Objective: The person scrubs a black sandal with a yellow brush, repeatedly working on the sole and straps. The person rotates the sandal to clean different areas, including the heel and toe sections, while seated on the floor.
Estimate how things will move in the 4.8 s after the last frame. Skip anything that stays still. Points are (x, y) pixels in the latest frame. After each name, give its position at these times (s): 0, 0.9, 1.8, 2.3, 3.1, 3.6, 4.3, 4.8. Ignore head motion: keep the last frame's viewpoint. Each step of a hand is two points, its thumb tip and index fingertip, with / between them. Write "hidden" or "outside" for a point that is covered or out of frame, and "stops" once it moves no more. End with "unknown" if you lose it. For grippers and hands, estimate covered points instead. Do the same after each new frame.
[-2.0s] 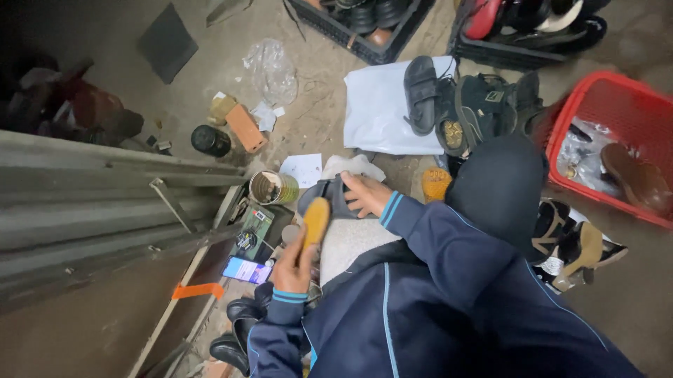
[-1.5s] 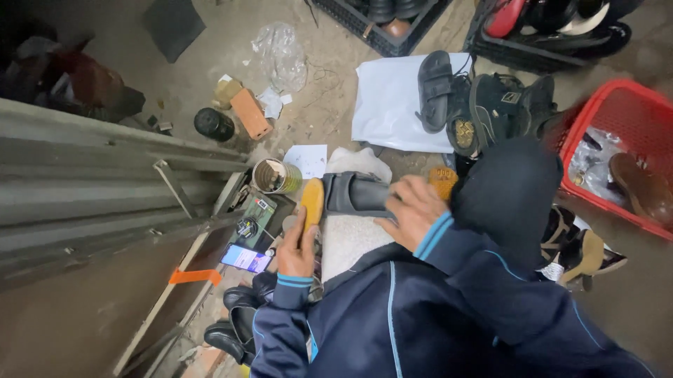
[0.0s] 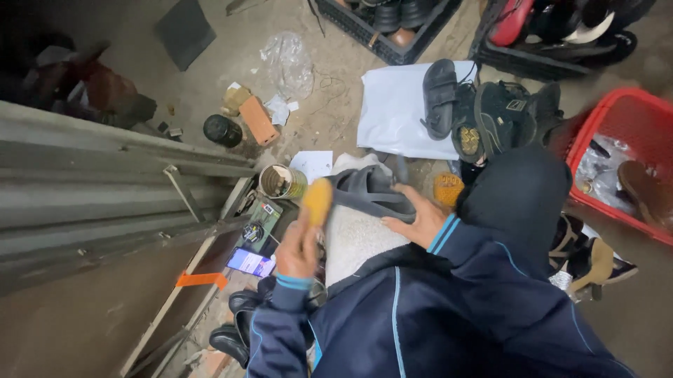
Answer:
black strapped sandal: (368, 195) (373, 197) (375, 200) (360, 200) (381, 197) (378, 189) (379, 185) (361, 172)
yellow shoe brush: (316, 208) (323, 200) (353, 209) (366, 219) (328, 190) (313, 189) (323, 193) (349, 193)
left hand: (314, 227)/(305, 210) (324, 222)/(316, 199) (346, 236)/(341, 212) (355, 247)/(354, 223) (323, 213)/(317, 191) (313, 210)/(304, 190) (325, 216)/(311, 195) (349, 220)/(340, 194)
right hand: (384, 217)/(394, 185) (412, 203)/(417, 193) (399, 208)/(392, 188) (400, 212)/(391, 193) (404, 206)/(403, 186) (407, 197)/(411, 182) (405, 199)/(410, 183) (380, 219)/(388, 181)

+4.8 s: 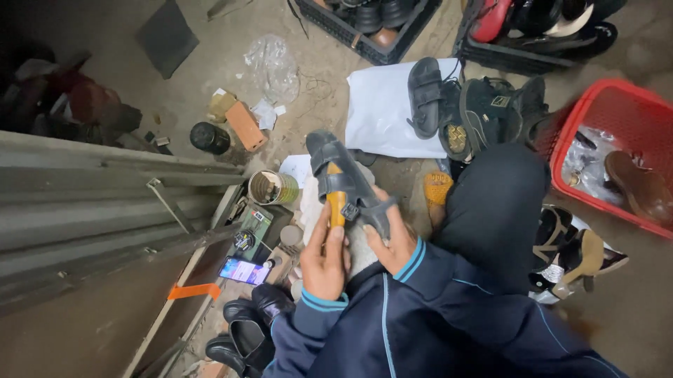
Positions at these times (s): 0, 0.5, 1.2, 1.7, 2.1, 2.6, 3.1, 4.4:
black strapped sandal: (347, 181) (350, 167) (363, 163) (352, 165) (353, 169) (351, 171) (352, 173) (368, 163)
yellow shoe brush: (336, 203) (355, 211) (353, 228) (365, 207) (355, 206) (361, 206) (355, 212) (355, 200)
left hand: (337, 230)/(327, 203) (359, 239)/(348, 212) (341, 262)/(339, 235) (367, 232)/(355, 209) (358, 219)/(345, 202) (364, 226)/(352, 204) (355, 238)/(346, 215) (357, 210)/(351, 195)
right hand: (369, 226)/(375, 188) (369, 221)/(381, 180) (379, 198)/(389, 163) (377, 209)/(387, 171) (375, 213)/(383, 176) (375, 216)/(381, 175) (388, 185)/(378, 174) (392, 186)/(391, 160)

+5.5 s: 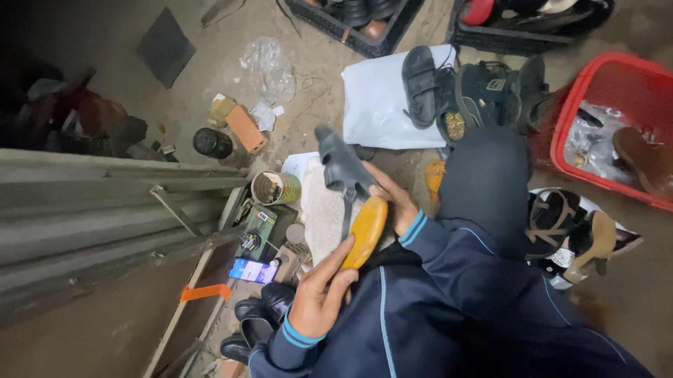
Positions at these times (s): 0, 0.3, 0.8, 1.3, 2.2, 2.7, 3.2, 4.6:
black strapped sandal: (345, 168) (341, 194) (343, 196) (342, 191) (356, 164) (357, 164) (358, 166) (353, 149)
yellow shoe brush: (364, 236) (303, 186) (313, 190) (284, 184) (325, 197) (320, 186) (338, 194) (351, 197)
left hand: (351, 272)/(350, 237) (294, 214)/(295, 195) (299, 219)/(301, 201) (279, 212)/(273, 192) (323, 224)/(318, 209) (323, 214)/(311, 192) (334, 223)/(325, 202) (352, 229)/(337, 206)
right hand: (372, 186)/(363, 163) (367, 200)/(353, 183) (371, 198)/(356, 183) (375, 195)/(359, 181) (390, 177)/(367, 184) (390, 172)/(370, 183) (389, 173)/(369, 185) (366, 175)/(368, 156)

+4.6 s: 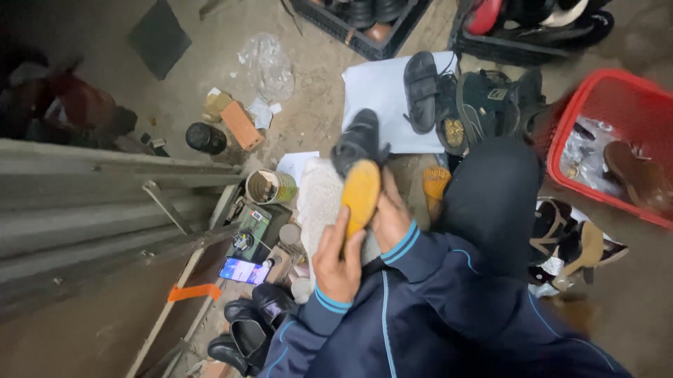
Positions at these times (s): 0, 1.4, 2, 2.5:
black strapped sandal: (361, 152) (362, 203) (372, 201) (368, 203)
yellow shoe brush: (359, 202) (303, 195) (268, 190) (265, 185)
left hand: (358, 234)/(344, 209) (300, 218)/(295, 208) (277, 205)/(277, 208) (269, 192)/(280, 192)
right hand: (372, 180)/(374, 160) (413, 183)/(396, 207) (422, 182)/(398, 206) (411, 183)/(390, 202)

